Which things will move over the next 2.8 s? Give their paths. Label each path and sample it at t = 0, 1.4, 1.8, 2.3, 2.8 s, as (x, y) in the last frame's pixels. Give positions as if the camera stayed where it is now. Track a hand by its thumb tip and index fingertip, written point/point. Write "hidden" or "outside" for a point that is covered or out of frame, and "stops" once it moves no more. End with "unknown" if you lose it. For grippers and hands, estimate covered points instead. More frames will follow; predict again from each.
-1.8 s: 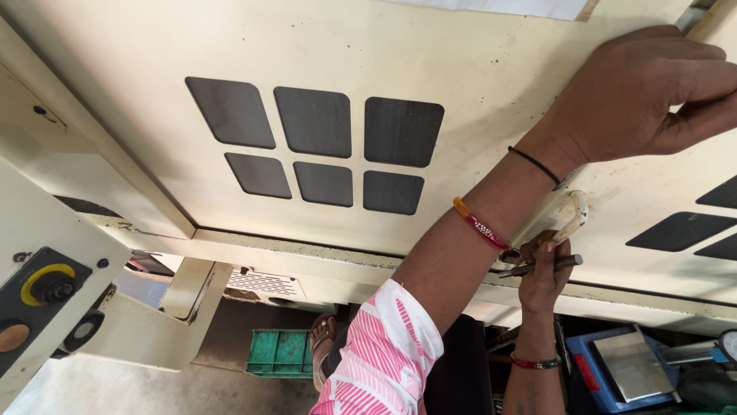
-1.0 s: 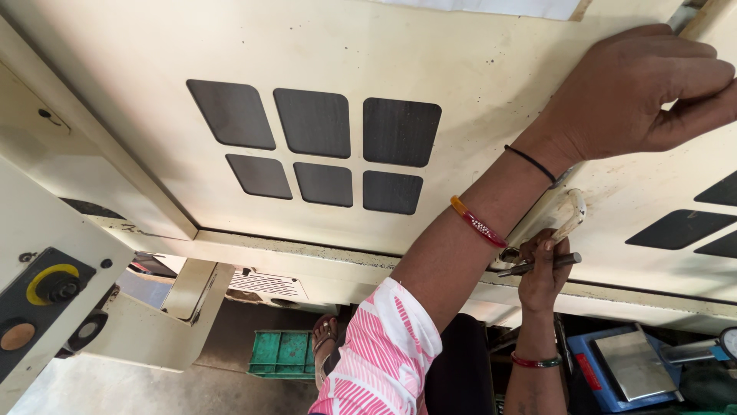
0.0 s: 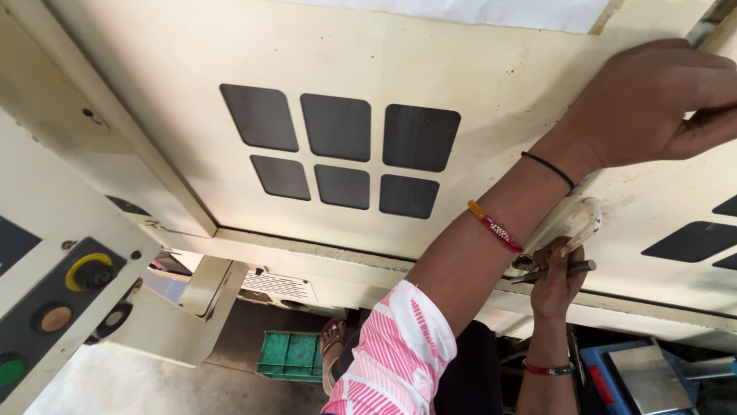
cream sliding machine door with six windows: (337, 127) (136, 86) (117, 89) (93, 80) (101, 88)
steel rod: (553, 272) (411, 201) (373, 143) (343, 117) (380, 106)
steel rod: hidden (340, 82) (340, 82) (339, 77) (364, 80)
left hand: outside/(705, 116) outside outside/(138, 11) outside/(121, 13) outside/(115, 7)
right hand: (564, 247)/(556, 250) (430, 172)/(420, 174) (385, 130)/(392, 124) (354, 66)/(360, 89) (390, 80)/(402, 78)

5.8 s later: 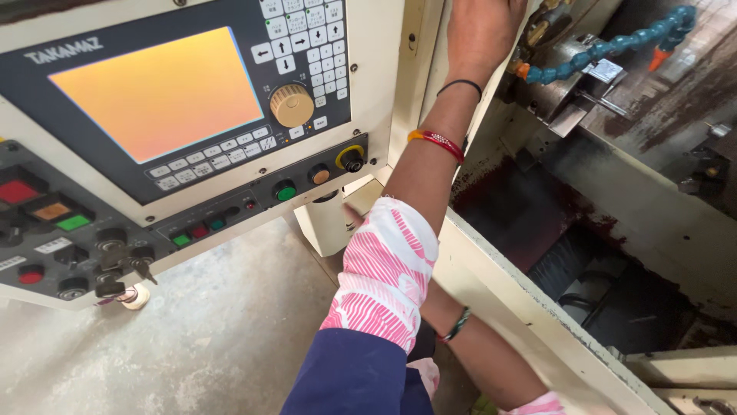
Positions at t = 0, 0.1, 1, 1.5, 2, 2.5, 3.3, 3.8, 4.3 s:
cream sliding machine door with six windows: hidden (450, 79) (473, 71) (539, 104) (599, 144) (658, 180) (707, 219) (663, 176) (707, 211)
right hand: (363, 250)/(353, 213) (337, 253)/(326, 214) (463, 286)/(467, 257) outside outside outside outside outside outside

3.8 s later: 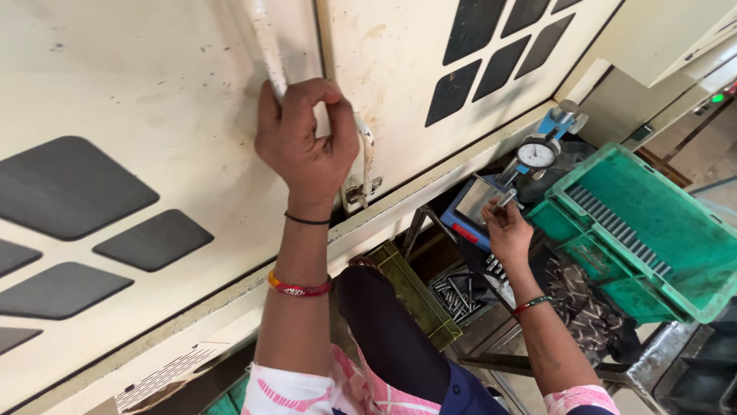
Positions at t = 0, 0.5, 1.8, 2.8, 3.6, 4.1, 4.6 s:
cream sliding machine door with six windows: (29, 202) (110, 176) (118, 175) (116, 174) (215, 179) (259, 186) (259, 191)
steel rod: (502, 203) (502, 206) (506, 190) (505, 188) (520, 195) (672, 215) (641, 253)
left hand: (325, 92)/(332, 91) (351, 84)/(360, 84) (349, 91)/(356, 90) (347, 92)/(354, 90) (333, 87)/(342, 86) (328, 91)/(329, 99) (325, 91)/(325, 99)
right hand: (483, 210)/(491, 199) (484, 212)/(491, 205) (488, 198)/(495, 192) (488, 194)/(494, 189) (501, 200)/(507, 195) (650, 210)/(658, 217) (615, 255)/(625, 256)

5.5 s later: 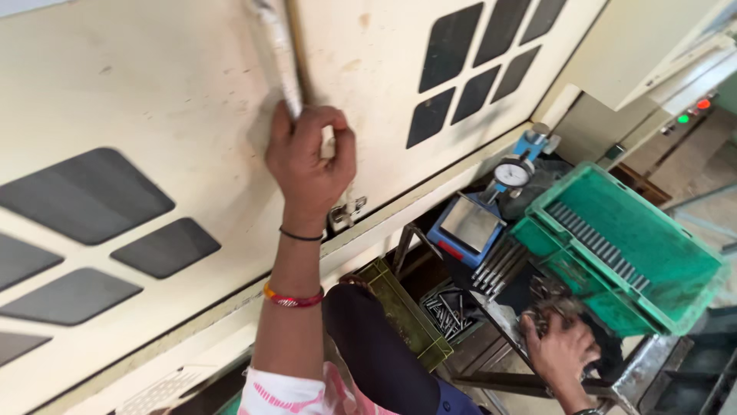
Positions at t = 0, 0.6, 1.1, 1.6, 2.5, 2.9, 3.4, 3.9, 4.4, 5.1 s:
cream sliding machine door with six windows: (29, 236) outside outside outside (52, 242) (133, 212) (30, 251) outside outside outside
steel rod: (508, 276) (508, 276) (508, 276) (508, 276) (508, 276) (514, 284) (517, 279) (468, 209) (366, 203) (364, 204)
left hand: (335, 122)/(338, 122) (348, 117)/(347, 117) (349, 117)/(347, 118) (348, 117)/(346, 119) (342, 120)/(341, 122) (338, 115)/(338, 121) (339, 118)/(342, 120) (342, 120)/(346, 122) (344, 118)/(346, 119) (349, 129)/(347, 127)

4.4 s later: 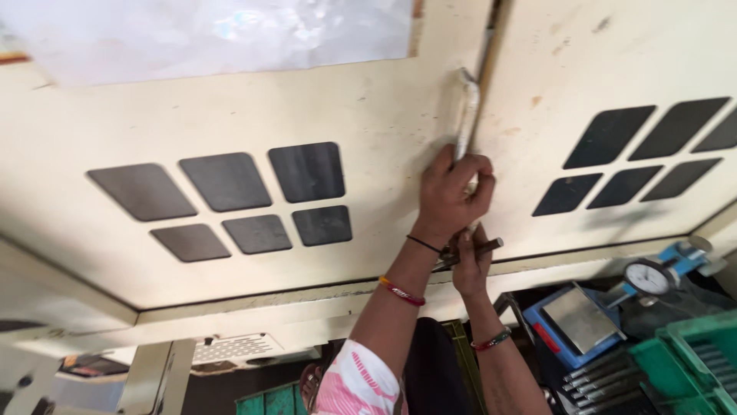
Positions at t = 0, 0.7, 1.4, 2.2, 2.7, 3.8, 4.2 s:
left hand: (483, 169)/(485, 169) (484, 179)/(484, 176) (475, 191)/(476, 187) stops

